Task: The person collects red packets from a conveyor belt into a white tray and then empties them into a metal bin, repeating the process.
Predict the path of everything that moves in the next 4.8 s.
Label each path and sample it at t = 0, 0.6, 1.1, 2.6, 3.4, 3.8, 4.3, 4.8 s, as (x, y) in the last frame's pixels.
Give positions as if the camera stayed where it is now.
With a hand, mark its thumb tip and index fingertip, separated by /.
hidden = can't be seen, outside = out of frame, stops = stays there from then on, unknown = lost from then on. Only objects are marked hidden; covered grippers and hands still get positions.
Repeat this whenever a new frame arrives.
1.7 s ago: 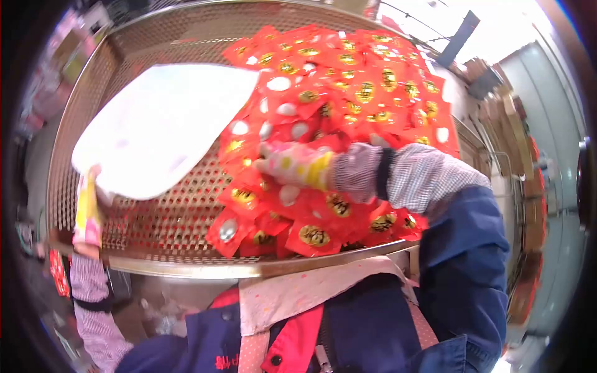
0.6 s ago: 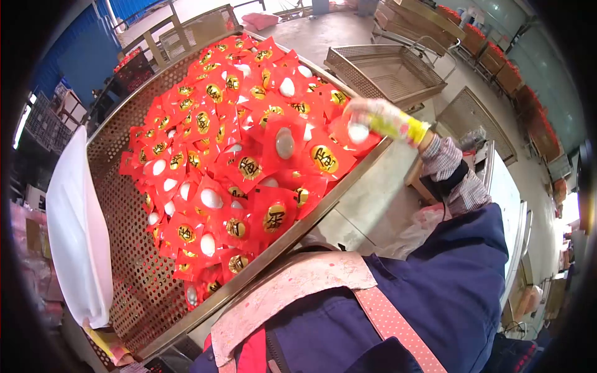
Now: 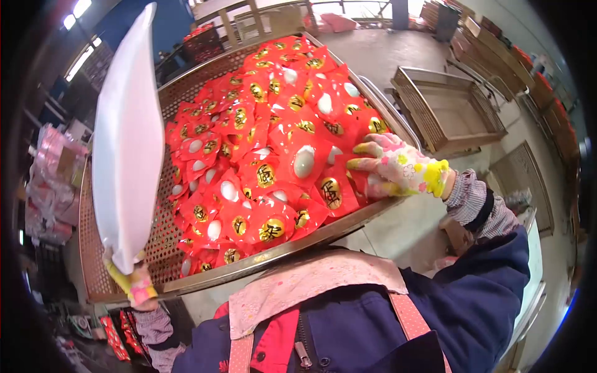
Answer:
white plastic scoop tray: (128, 145) (153, 151) (171, 141) (145, 161) (117, 223) (94, 237) (88, 248) (102, 286)
left hand: (108, 252)/(111, 239) (128, 240)/(131, 230) (133, 236)/(143, 227) (126, 249)/(127, 239) (121, 318)/(111, 304) (110, 322)/(108, 311) (119, 326)/(114, 318) (134, 355)/(128, 351)
right hand: (370, 179)/(354, 157) (274, 158)/(266, 139) (311, 120)/(300, 101) (295, 95)/(284, 86) (298, 131)/(296, 127) (275, 124)/(269, 92) (263, 95)/(269, 85) (256, 148)/(260, 124)

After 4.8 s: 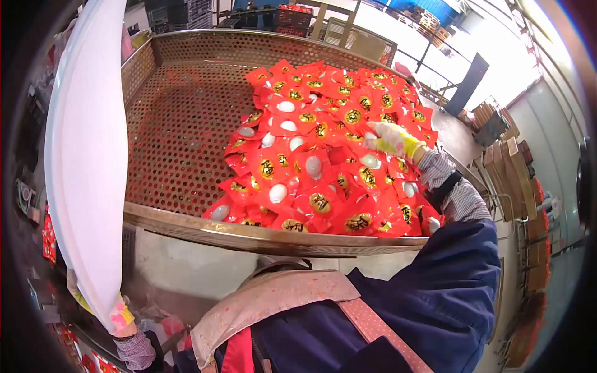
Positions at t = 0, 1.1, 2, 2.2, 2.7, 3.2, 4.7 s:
white plastic scoop tray: (87, 168) (197, 351) (104, 339) outside outside outside (125, 337)
bunch of red egg packets: hidden hidden hidden (91, 312) (91, 312) (98, 337) (109, 358)
left hand: (83, 279)/(74, 269) (107, 343)/(103, 313) outside unknown
right hand: (366, 136)/(372, 121) (406, 351)/(405, 344) (161, 267)/(149, 247) (126, 304)/(119, 292) (145, 341)/(138, 336) (132, 327)/(118, 313) (115, 285)/(121, 292)

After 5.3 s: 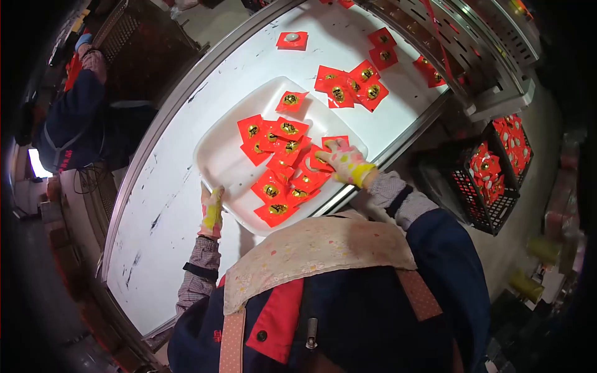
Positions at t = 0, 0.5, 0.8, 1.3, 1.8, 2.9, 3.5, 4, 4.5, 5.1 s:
white plastic scoop tray: (278, 157) (268, 142) (254, 137) (263, 140) (262, 178) (266, 203) (289, 217) (290, 192) (335, 141) (334, 136)
bunch of red egg packets: (282, 165) (282, 165) (282, 165) (282, 165) (282, 165) (282, 165) (286, 221) (290, 204) (340, 167) (338, 144)
small handful of red egg packets: (326, 154) (338, 130) (327, 127) hidden hidden hidden hidden hidden hidden hidden
left hand: (220, 188)/(208, 173) (214, 169)/(204, 156) (205, 153)/(203, 143) (203, 168)/(197, 154) (201, 215)/(190, 198) (217, 255)/(202, 242) (245, 270)/(230, 261) (240, 234)/(241, 227) (222, 126)/(229, 105) (207, 104)/(217, 89)
right hand: (330, 169)/(320, 150) (360, 117)/(339, 114) (363, 121)/(354, 113) (431, 130)/(420, 122) (335, 118)/(338, 89) (317, 101)/(315, 90) (279, 133)/(272, 131) (328, 129)/(327, 112) (434, 155)/(435, 136) (428, 158)/(429, 145)

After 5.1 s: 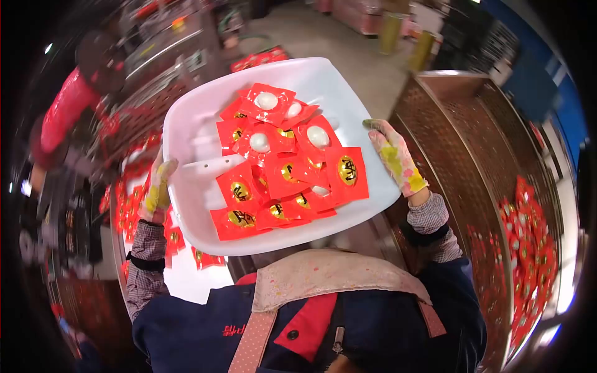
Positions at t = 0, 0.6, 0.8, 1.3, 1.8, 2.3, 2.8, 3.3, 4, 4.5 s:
white plastic scoop tray: (275, 157) (408, 100) (454, 100) (480, 108) (433, 70) (410, 55) (382, 66) (386, 67) (395, 75) (395, 71)
bunch of red egg packets: (282, 163) (387, 101) (428, 99) (448, 130) (449, 152) (444, 157) stops
left hand: (159, 172)/(165, 158) (254, 31)/(289, 19) (384, 6)/(379, 12) (470, 35)/(456, 31) outside outside (336, 43)/(339, 51) (334, 50)/(332, 52) (335, 49)/(338, 56) (331, 50)/(335, 56)
right hand: (360, 134)/(357, 125) (468, 112)/(462, 110) (498, 130)/(492, 130) (501, 157)/(496, 155) (513, 159)/(511, 160) (474, 178)/(468, 165) (456, 159)/(450, 149) (435, 130)/(432, 114) (479, 124)/(482, 116) (492, 136)/(494, 127)

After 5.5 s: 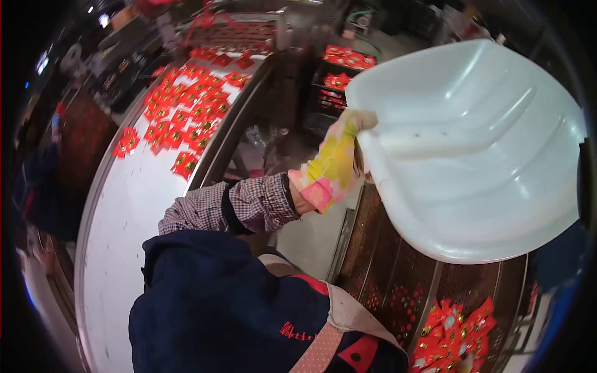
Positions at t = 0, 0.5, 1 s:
white plastic scoop tray: (471, 149) (337, 77) (128, 212)
left hand: (364, 113)/(377, 118) (220, 122)/(246, 111) (92, 264)/(90, 255)

